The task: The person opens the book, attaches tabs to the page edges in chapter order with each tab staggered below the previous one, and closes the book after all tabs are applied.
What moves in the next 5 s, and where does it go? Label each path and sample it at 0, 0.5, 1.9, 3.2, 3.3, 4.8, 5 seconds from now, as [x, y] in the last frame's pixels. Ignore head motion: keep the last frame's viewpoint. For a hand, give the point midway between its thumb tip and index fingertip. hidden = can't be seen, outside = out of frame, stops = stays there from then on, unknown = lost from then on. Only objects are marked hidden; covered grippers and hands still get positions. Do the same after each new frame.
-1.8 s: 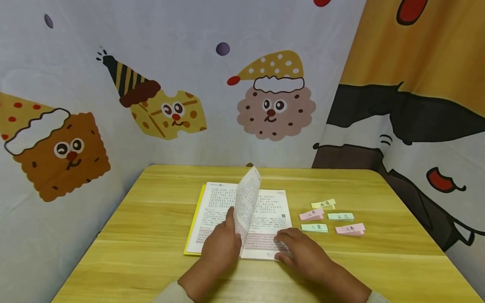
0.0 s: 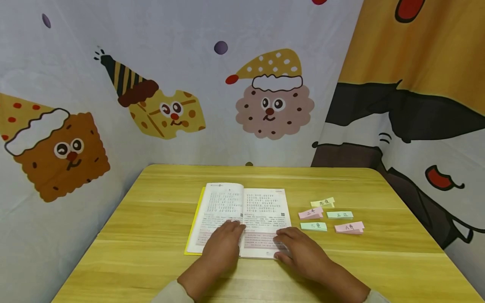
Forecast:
pink labeled sticky tab: [311, 213] [311, 213] [305, 214] [302, 209] [301, 209] [285, 195] [284, 194]
left hand: [241, 235] [247, 243] unknown
right hand: [276, 249] [277, 248] [303, 214] [302, 211] [301, 209] [286, 194] [285, 194]

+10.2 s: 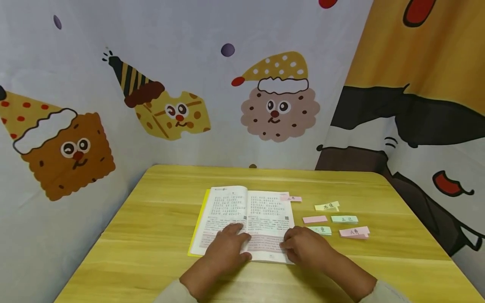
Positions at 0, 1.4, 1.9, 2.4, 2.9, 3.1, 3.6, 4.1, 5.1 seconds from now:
pink labeled sticky tab: [292, 199] [294, 192] [291, 182] [255, 166] [224, 176] [222, 179] [221, 180] [208, 191] [208, 191]
left hand: [251, 249] [257, 250] [254, 236] [238, 217] [234, 217] [237, 220] [248, 235] [243, 242] [253, 246]
right hand: [285, 251] [284, 238] [277, 226] [281, 246] [283, 251] [283, 251] [282, 251] [282, 252] [286, 256]

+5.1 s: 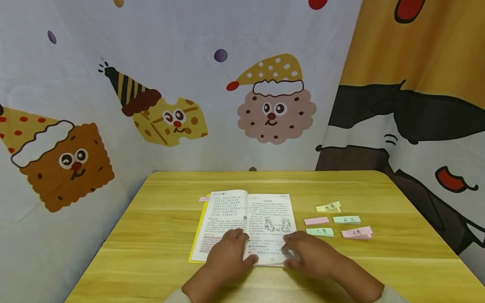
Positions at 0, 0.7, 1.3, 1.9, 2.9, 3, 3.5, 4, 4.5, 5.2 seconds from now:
left hand: [253, 250] [253, 250] [250, 239] [240, 226] [237, 227] [237, 227] [240, 237] [240, 242] [240, 244] [248, 248]
right hand: [286, 260] [278, 240] [279, 245] [281, 254] [282, 256] [282, 256] [284, 255] [305, 233] [324, 223] [339, 218]

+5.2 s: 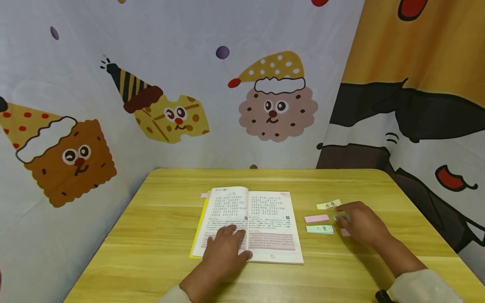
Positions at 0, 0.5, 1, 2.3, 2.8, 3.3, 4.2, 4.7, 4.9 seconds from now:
green labeled sticky tab: [343, 216] [342, 215] [341, 216] [334, 213] [314, 206] [300, 204] [290, 201] stops
right hand: [338, 216] [341, 216] [341, 217] [337, 212] [317, 208] [302, 205] [291, 201] stops

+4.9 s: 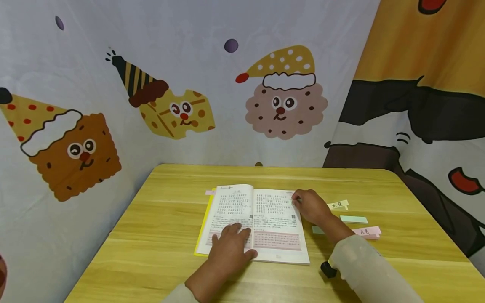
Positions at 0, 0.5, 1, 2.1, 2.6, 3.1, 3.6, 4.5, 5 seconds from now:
green labeled sticky tab: [295, 202] [295, 202] [295, 203] [302, 204] [302, 204] [302, 204] [302, 204] [303, 199] [287, 181]
left hand: [254, 243] [254, 243] [254, 244] [254, 243] [254, 246] [257, 252] [258, 256] [254, 248] [253, 226]
right hand: [294, 202] [294, 203] [294, 203] [294, 232] [298, 261] [300, 263] [301, 257] [291, 233] [299, 249]

